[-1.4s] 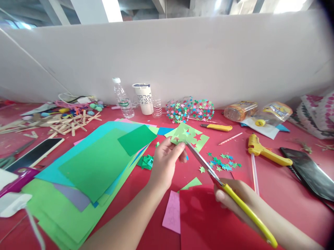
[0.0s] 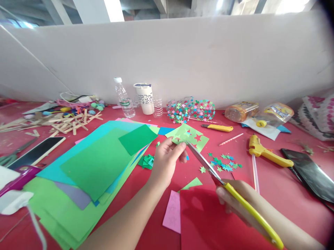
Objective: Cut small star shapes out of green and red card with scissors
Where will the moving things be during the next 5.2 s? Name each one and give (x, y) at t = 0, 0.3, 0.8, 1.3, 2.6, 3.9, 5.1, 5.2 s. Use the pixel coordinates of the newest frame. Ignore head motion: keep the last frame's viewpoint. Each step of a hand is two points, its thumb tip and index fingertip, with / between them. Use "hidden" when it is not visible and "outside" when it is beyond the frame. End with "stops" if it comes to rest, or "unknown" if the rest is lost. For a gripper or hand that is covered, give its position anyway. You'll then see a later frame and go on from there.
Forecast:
left hand: (185, 142)/(184, 149) (186, 143)/(183, 148) (186, 143)/(182, 149) (183, 141)/(181, 147) (187, 144)/(185, 150) (190, 146)/(191, 147) (188, 144)/(185, 145) (187, 143)/(184, 145)
right hand: (209, 186)/(223, 202) (209, 187)/(226, 202) (207, 186)/(228, 200) (217, 186)/(227, 207) (217, 184)/(221, 206) (216, 185)/(222, 206) (208, 185)/(224, 201) (207, 185)/(223, 201)

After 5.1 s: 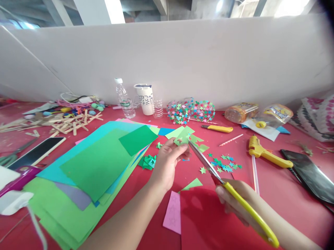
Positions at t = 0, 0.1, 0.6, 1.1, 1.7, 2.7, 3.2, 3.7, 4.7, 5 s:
light green card with star cut-outs: (193, 142) (192, 142) (188, 137) (190, 136) (191, 139) (193, 141) (193, 141) (194, 141) (198, 139) (199, 140)
left hand: (189, 145)/(185, 145) (188, 144)/(185, 145) (187, 143)/(185, 146) (185, 143)/(184, 148) (184, 144)/(183, 150) (186, 145)/(184, 151) (186, 145)/(185, 151) (185, 145)/(182, 152) (193, 148)/(191, 154) (194, 148)/(191, 154)
right hand: (208, 185)/(224, 202) (207, 185)/(224, 202) (209, 186)/(224, 203) (210, 187)/(224, 203) (215, 187)/(225, 206) (210, 186)/(224, 204) (210, 186)/(225, 204) (218, 188)/(228, 207) (216, 186)/(219, 209) (218, 187)/(222, 209)

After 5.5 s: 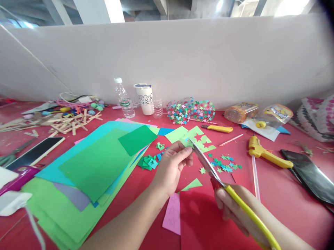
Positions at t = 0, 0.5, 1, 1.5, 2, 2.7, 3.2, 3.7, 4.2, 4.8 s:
light green card with star cut-outs: (198, 140) (197, 140) (191, 141) (188, 140) (188, 140) (188, 139) (187, 139) (187, 140) (190, 141) (194, 144)
left hand: (192, 148)/(190, 154) (191, 149)/(189, 151) (186, 144)/(186, 148) (183, 142)/(182, 148) (185, 144)/(184, 151) (186, 144)/(186, 148) (185, 145)/(185, 150) (184, 145)/(183, 150) (186, 145)/(184, 150) (187, 147)/(187, 152)
right hand: (213, 186)/(220, 209) (211, 188)/(224, 208) (210, 186)/(223, 206) (212, 188)/(223, 205) (214, 191)/(221, 206) (210, 183)/(225, 204) (209, 186)/(226, 204) (209, 186)/(226, 203) (216, 189)/(226, 209) (216, 186)/(222, 208)

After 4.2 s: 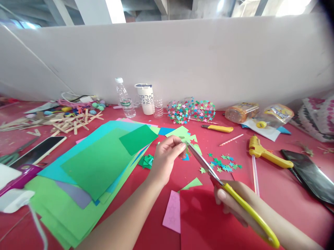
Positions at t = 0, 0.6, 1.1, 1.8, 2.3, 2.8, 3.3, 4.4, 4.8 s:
light green card with star cut-outs: (190, 141) (194, 143) (195, 144) (189, 142) (183, 134) stops
right hand: (215, 188)/(226, 207) (216, 185)/(221, 207) (215, 187)/(222, 205) (210, 185)/(224, 203) (207, 184)/(223, 202) (212, 190)/(225, 207) (212, 189)/(222, 205) (210, 189)/(226, 202) (208, 187)/(226, 202)

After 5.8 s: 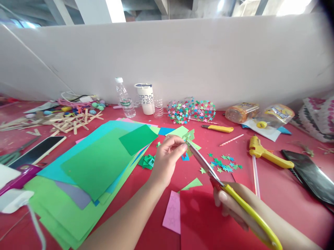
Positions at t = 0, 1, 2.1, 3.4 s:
yellow-handled scissors: (226, 188) (226, 188) (237, 174) (234, 161)
light green card with star cut-outs: (188, 137) (193, 144) (201, 154) (221, 157)
left hand: (187, 145)/(186, 149) (189, 146)/(187, 150) (201, 156)/(199, 159) (206, 148)/(211, 155)
right hand: (216, 188)/(221, 208) (217, 187)/(219, 209) (217, 175)/(224, 191) (215, 157)/(213, 154)

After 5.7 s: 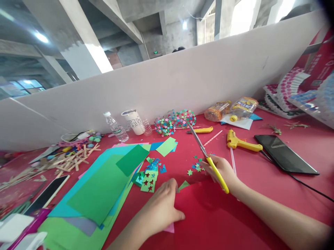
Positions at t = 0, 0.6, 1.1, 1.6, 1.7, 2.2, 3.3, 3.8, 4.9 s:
yellow-handled scissors: (209, 160) (217, 162) (199, 164) (206, 176) (207, 176) (206, 178) (202, 182) (200, 179) (186, 159)
red card sheet: (204, 215) (183, 152) (159, 131) (161, 127) (151, 125) (173, 129) (179, 131) (184, 142) (180, 175)
left hand: (179, 210)/(180, 196) (162, 163)/(157, 153) (154, 156)/(148, 156) (152, 157)/(148, 154) (148, 156)/(144, 154) (159, 159)/(157, 159) (165, 163)/(163, 160) (172, 166)/(172, 162) (166, 162)/(166, 160)
right hand: (198, 164)/(198, 163) (202, 160)/(220, 166) (199, 170)/(208, 167) (196, 186)/(210, 184) (197, 186)/(210, 184) (196, 187)/(211, 189) (190, 186)/(207, 194) (186, 184)/(201, 192) (176, 163)/(188, 173)

